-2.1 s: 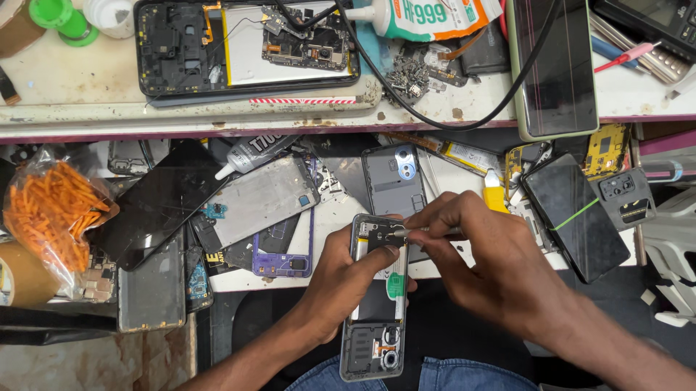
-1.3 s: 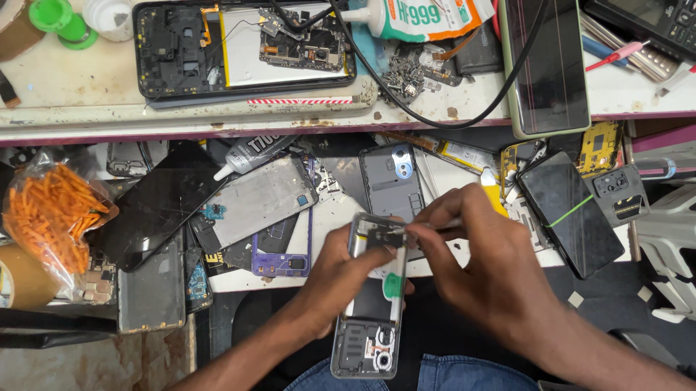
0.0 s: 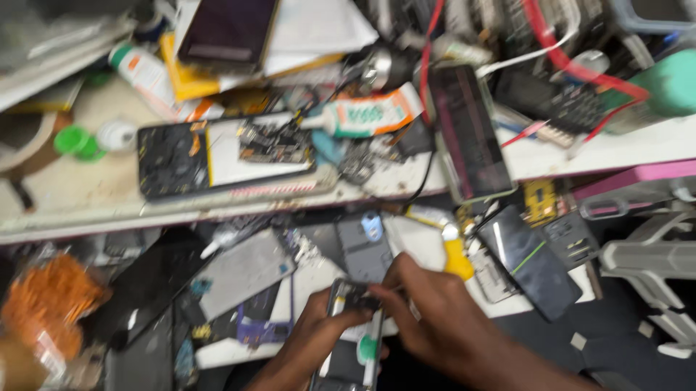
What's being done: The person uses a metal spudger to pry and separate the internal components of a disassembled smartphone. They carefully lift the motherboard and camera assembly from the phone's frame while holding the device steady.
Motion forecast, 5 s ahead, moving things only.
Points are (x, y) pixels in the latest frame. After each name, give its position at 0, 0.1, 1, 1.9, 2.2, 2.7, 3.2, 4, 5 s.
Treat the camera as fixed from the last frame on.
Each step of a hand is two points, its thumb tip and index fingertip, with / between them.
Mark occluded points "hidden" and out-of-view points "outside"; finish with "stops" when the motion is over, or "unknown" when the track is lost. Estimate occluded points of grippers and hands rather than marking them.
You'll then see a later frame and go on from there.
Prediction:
opened smartphone with green battery sticker: (350, 348) (347, 358) (343, 367) (344, 365) (341, 366) (342, 366) (342, 361) stops
right hand: (379, 297)/(393, 287) (381, 303)/(391, 292) (381, 306)/(394, 290) (387, 315)/(394, 299) (381, 310)/(390, 283) (374, 315)/(379, 293) (381, 309)/(391, 298) (381, 297)/(393, 284) (394, 313)/(389, 301)

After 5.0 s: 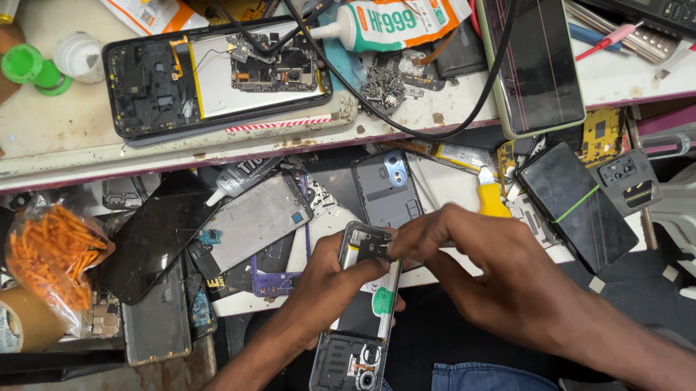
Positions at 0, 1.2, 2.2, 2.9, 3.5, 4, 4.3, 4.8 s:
slim metal tool with red cap: (437, 245) (437, 237) (428, 243) (437, 232) (440, 233) (430, 230) (429, 233) (446, 219)
right hand: (425, 267)/(422, 255) (411, 250)/(427, 235) (414, 270)/(417, 234) (409, 249)/(428, 224) (414, 249)/(432, 224) (423, 248)/(430, 222) (427, 247)/(427, 221) (443, 217)/(449, 197)

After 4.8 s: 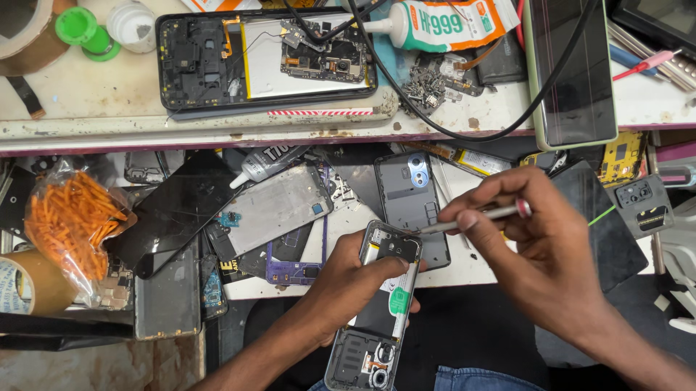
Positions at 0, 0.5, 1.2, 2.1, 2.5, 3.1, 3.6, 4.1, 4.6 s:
opened smartphone with green battery sticker: (374, 308) (380, 305) stops
slim metal tool with red cap: (474, 218) (483, 200) (492, 201) (478, 223) (470, 230) (473, 228) (473, 229) (470, 230) (468, 233)
left hand: (402, 263)/(411, 250) (403, 263)/(402, 218) (410, 257)/(418, 223) (410, 260)/(420, 222) (409, 260)/(418, 226) (410, 260)/(419, 227) stops
right hand: (471, 216)/(479, 198) (480, 192)/(494, 174) (481, 194)/(497, 177) (465, 224)/(481, 200) (456, 246)/(464, 218) (456, 233)/(473, 208) (457, 235)/(476, 210) (458, 241)/(467, 215) (456, 244)/(468, 215)

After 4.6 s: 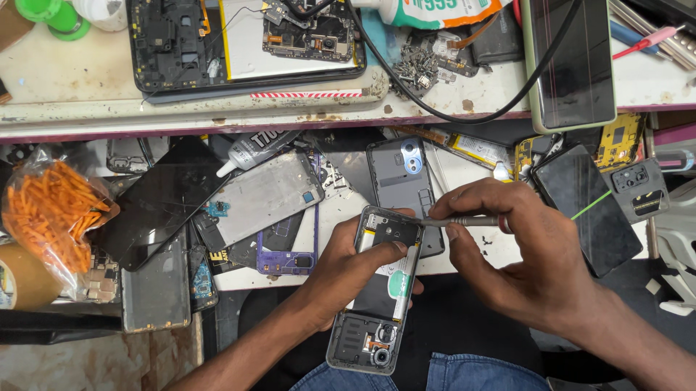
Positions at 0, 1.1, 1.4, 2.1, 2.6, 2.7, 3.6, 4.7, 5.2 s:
opened smartphone with green battery sticker: (376, 291) (375, 291) (376, 293) (376, 292) (376, 291) (374, 290) (440, 249) (509, 225) (400, 336)
slim metal tool with red cap: (463, 222) (459, 221) (462, 215) (464, 210) (464, 209) (468, 207) hidden (581, 265) (454, 333)
left hand: (402, 249)/(413, 220) (403, 249)/(415, 220) (401, 249)/(412, 224) (402, 249)/(411, 228) (401, 249)/(409, 230) (401, 247)/(410, 230) (319, 176)/(400, 179) (321, 229)/(359, 217) (320, 238)/(410, 237)
right hand: (450, 232)/(463, 202) (452, 235)/(460, 199) (457, 230)/(462, 194) (449, 217)/(469, 189) (451, 217)/(466, 186) (460, 211)/(477, 182) (452, 287)/(447, 230) (508, 267)/(506, 217) (405, 329)/(379, 288)

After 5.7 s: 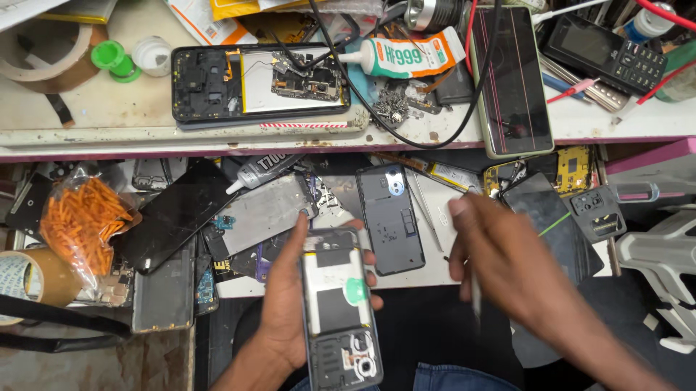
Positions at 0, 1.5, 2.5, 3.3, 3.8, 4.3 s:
opened smartphone with green battery sticker: (339, 310) (378, 283) (365, 284) (367, 288) stops
slim metal tool with red cap: (475, 288) (439, 227) (419, 223) (435, 223) (433, 219) (424, 213)
left hand: (296, 217)/(362, 225) (353, 209)/(416, 223) (348, 204)/(404, 227) stops
right hand: (457, 209)/(457, 235) (420, 230)/(455, 214) (422, 246)/(429, 212) (418, 234)/(436, 211) (415, 231)/(438, 206) (418, 231)/(426, 203)

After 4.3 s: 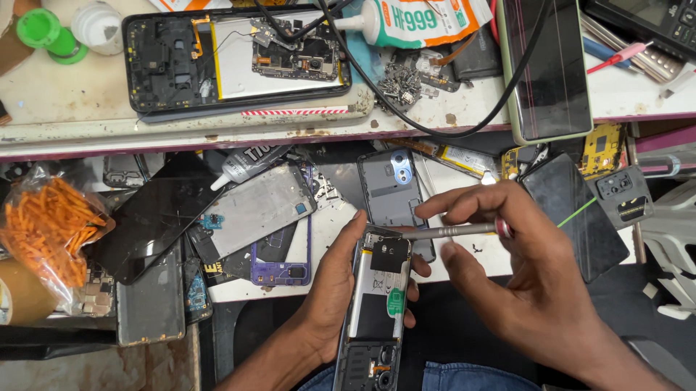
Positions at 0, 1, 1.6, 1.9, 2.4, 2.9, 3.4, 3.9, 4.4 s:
slim metal tool with red cap: (452, 230) (452, 230) (463, 227) (475, 215) (461, 213) (463, 215) (470, 214) (470, 234) (466, 242)
left hand: (356, 213)/(421, 237) (358, 214)/(423, 240) (354, 212)/(418, 236) (346, 212)/(394, 213) (351, 212)/(407, 211) (350, 211)/(408, 215) (350, 211)/(408, 218) (358, 212)/(424, 225) (364, 218)/(429, 230)
right hand: (444, 251)/(456, 218) (450, 247)/(458, 220) (450, 233)/(465, 210) (464, 217)/(480, 197) (451, 214)/(464, 197) (450, 218)/(462, 202) (458, 213)/(473, 197) (464, 238)/(470, 224) (442, 241)/(469, 226)

